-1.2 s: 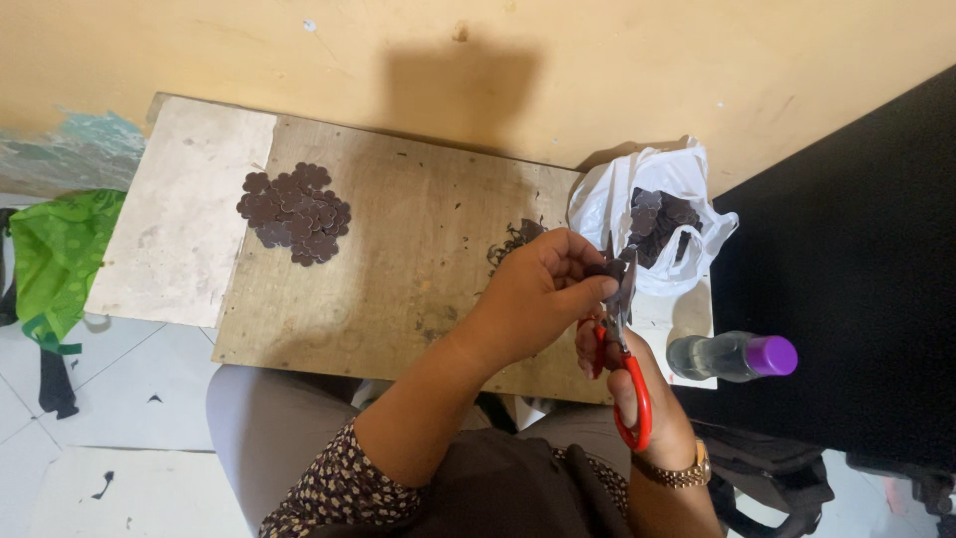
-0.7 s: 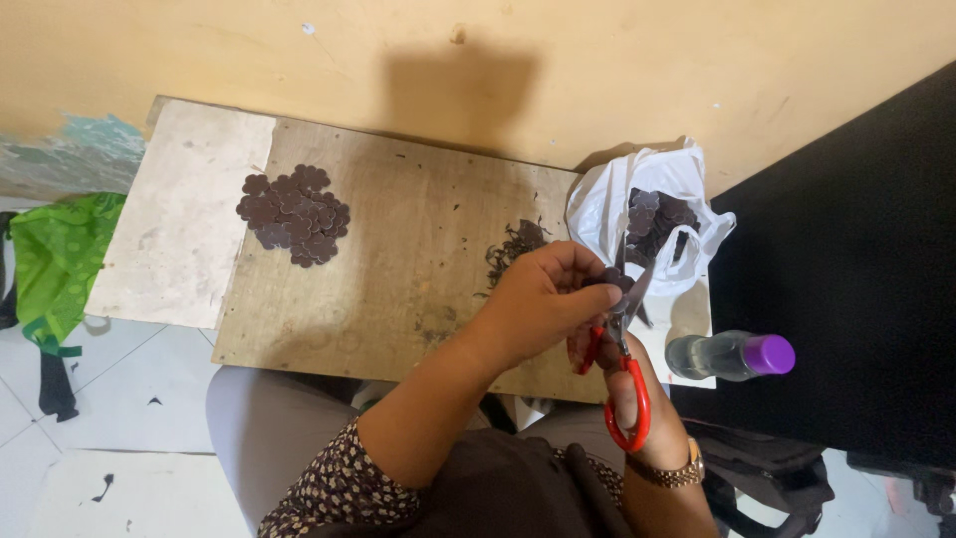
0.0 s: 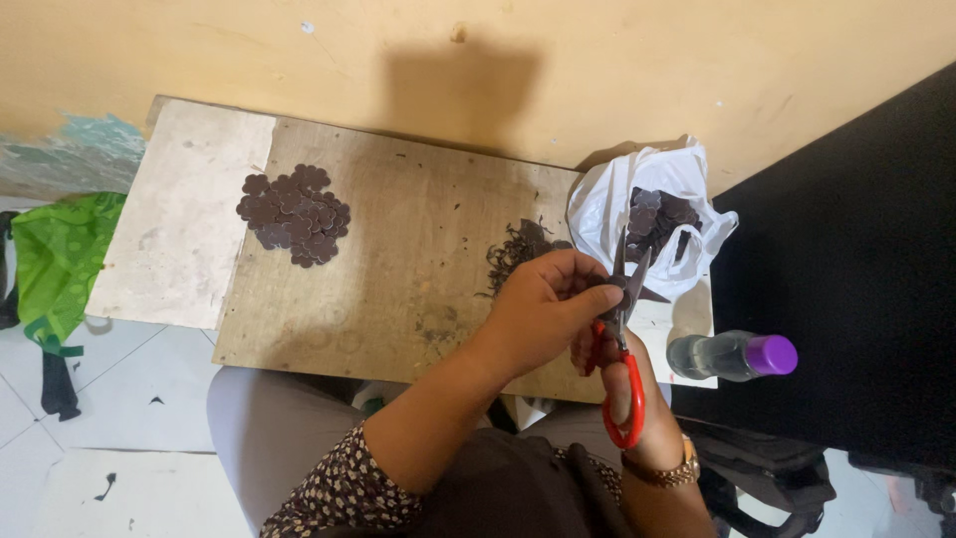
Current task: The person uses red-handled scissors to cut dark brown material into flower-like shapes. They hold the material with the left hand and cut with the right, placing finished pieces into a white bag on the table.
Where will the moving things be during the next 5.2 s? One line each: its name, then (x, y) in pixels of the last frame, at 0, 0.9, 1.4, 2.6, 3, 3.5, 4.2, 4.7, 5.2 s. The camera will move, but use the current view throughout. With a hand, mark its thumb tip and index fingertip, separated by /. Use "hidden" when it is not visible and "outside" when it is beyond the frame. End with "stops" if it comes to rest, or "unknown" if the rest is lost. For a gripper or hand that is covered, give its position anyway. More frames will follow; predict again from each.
red-handled scissors: (620, 329) (613, 314) (610, 315) (546, 343) (506, 346) (541, 341) (553, 336) (574, 318) (529, 291)
dark brown flower-shaped piece: (620, 290) (611, 277) (604, 275) (480, 251) (260, 241) hidden hidden hidden hidden
pile of dark brown scraps and pieces: (521, 251) (521, 251) (521, 251) (521, 251) (521, 251) (521, 251) (507, 314) (528, 287) (530, 277)
left hand: (615, 294)/(610, 287) (604, 276)/(604, 273) (598, 272)/(596, 268) (490, 254)/(489, 248) (285, 223)/(229, 203) (341, 273)/(265, 243) (509, 410)/(470, 307) (530, 316)/(512, 254) (518, 318)/(523, 289)
right hand: (626, 371)/(576, 350) (614, 346)/(588, 349) (607, 344)/(585, 348) (516, 337)/(529, 334) (487, 357)/(507, 335) (523, 353)/(554, 336) (531, 344)/(561, 332) (548, 311)/(576, 304) (538, 315)/(548, 286)

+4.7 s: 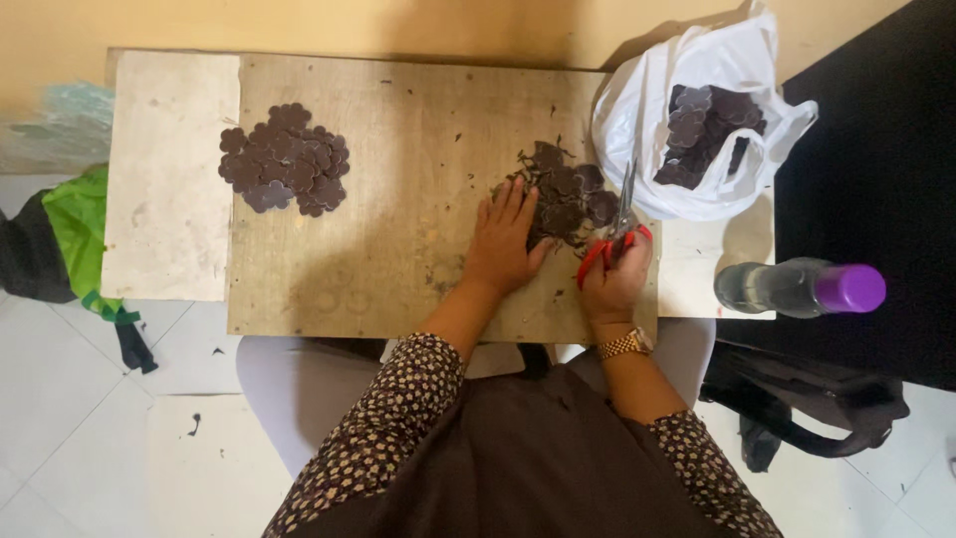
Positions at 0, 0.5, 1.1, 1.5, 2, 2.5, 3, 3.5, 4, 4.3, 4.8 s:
red-handled scissors: (620, 229) (568, 202) (546, 192) (641, 228) (626, 235) (683, 193) (722, 209) (675, 253) (685, 236) (680, 229) (679, 229)
dark brown flower-shaped piece: hidden hidden hidden (581, 214) (560, 221) (617, 208) (638, 191) (685, 161) (697, 152) (691, 149) (690, 147)
pile of dark brown scraps and pieces: (560, 199) (567, 185) (544, 179) stops
left hand: (570, 229)/(546, 161) (556, 233)/(561, 200) (564, 227)/(558, 202) (576, 220)/(579, 188) (574, 217)/(572, 200) (586, 216)/(595, 179) (625, 206)/(623, 197) (662, 186)/(654, 174) (682, 167)/(669, 160) stops
right hand: (590, 223)/(621, 212) (578, 228)/(589, 194) (587, 215)/(583, 172) (633, 260)/(642, 239) (602, 249)/(613, 235) (629, 212)/(644, 211) (663, 226)/(672, 222) (664, 278)/(619, 254) (676, 267)/(631, 248) (679, 257)/(631, 248) (684, 255)/(634, 251)

